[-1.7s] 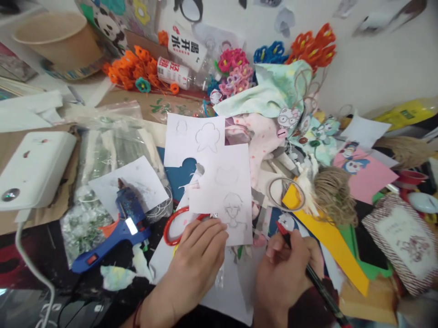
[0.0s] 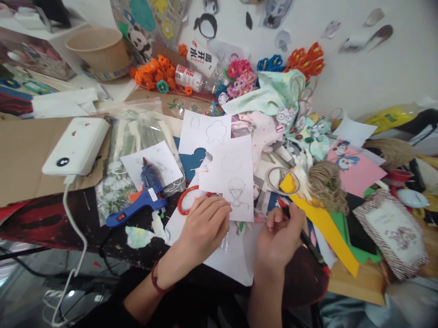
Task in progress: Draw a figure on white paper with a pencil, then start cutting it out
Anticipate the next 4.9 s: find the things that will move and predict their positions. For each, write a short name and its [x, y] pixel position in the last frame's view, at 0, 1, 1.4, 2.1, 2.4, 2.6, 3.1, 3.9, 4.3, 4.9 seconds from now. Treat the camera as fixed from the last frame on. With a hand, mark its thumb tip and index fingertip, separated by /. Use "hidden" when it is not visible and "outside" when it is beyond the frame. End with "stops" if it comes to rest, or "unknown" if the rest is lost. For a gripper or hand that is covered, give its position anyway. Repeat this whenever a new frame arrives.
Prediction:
white paper with pencil sketches: [222, 167] [223, 160] [265, 151] [326, 81] [315, 75] [294, 79] [292, 75] [298, 84] [298, 98] [238, 159]
red and black pencil: [303, 235] [262, 193] [355, 224] hidden hidden hidden hidden hidden hidden [339, 262]
left hand: [227, 214]/[234, 212] [226, 221]/[234, 221] [237, 243]/[242, 228] unknown
right hand: [291, 203]/[290, 221] [245, 175]/[253, 179] [319, 171]/[329, 180] unknown

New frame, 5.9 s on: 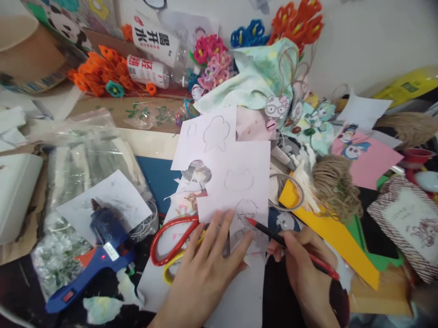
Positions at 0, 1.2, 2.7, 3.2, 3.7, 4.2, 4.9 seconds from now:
red and black pencil: [291, 247] [286, 247] [282, 244] stops
left hand: [241, 259]/[252, 232] [254, 262]/[255, 225] [253, 259]/[255, 223] [253, 259]/[256, 222] [253, 259]/[255, 224] stops
right hand: [283, 235]/[294, 256] [276, 237]/[286, 252] [271, 232]/[282, 251] [272, 234]/[283, 252] [273, 234]/[283, 251] stops

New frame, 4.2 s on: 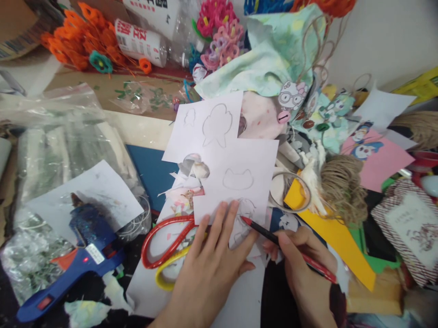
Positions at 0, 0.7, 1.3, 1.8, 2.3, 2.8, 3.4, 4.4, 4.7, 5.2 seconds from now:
red and black pencil: [287, 248] [288, 247] [289, 250] [289, 248] [289, 249] [297, 249] stops
right hand: [277, 237]/[287, 255] [280, 236]/[287, 254] [280, 237]/[288, 256] [280, 236]/[288, 254] [280, 237]/[290, 257] [289, 235]/[296, 254] [283, 236]/[293, 256] [284, 236]/[294, 255] stops

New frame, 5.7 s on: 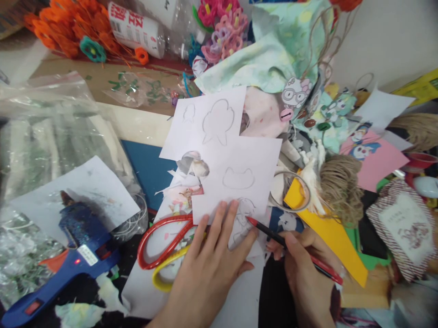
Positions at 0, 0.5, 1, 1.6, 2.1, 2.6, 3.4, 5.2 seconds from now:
red and black pencil: [294, 250] [294, 250] [295, 250] [295, 249] [295, 250] [296, 250] [298, 251] [280, 230]
right hand: [284, 235]/[295, 256] [285, 235]/[296, 257] [284, 236]/[295, 257] [285, 234]/[294, 256] [285, 235]/[295, 257] [287, 235]/[296, 257] [288, 235]/[298, 257] outside

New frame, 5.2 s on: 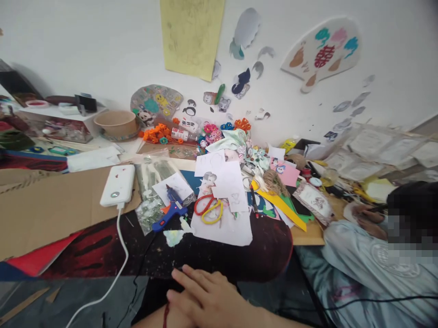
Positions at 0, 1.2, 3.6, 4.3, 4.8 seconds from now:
white paper with pencil sketches: [223, 179] [223, 179] [266, 133] [267, 138] [267, 137]
right hand: [185, 318]/[168, 297] [207, 271]/[203, 239] [294, 119]/[290, 128] [292, 125]/[290, 135] [290, 124]/[288, 133]

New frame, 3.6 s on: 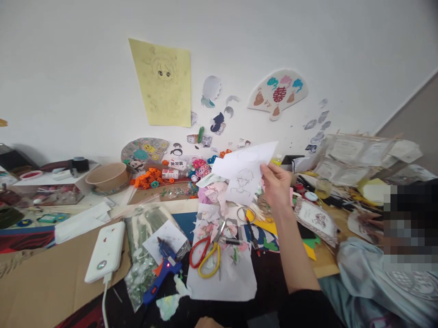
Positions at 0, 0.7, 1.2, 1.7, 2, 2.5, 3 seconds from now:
white paper with pencil sketches: [245, 170] [248, 174] [247, 174] [255, 182] [250, 195] [245, 198] [246, 183]
scissors with red and yellow handles: [211, 248] [211, 248] [211, 248] [211, 248] [211, 248] [214, 241] [205, 231]
right hand: [261, 165]/[261, 170] [262, 168]/[264, 175] [260, 168]/[262, 174] [268, 179]/[269, 182] [264, 189]/[265, 193] [262, 193]/[263, 193] [267, 187]/[271, 179]

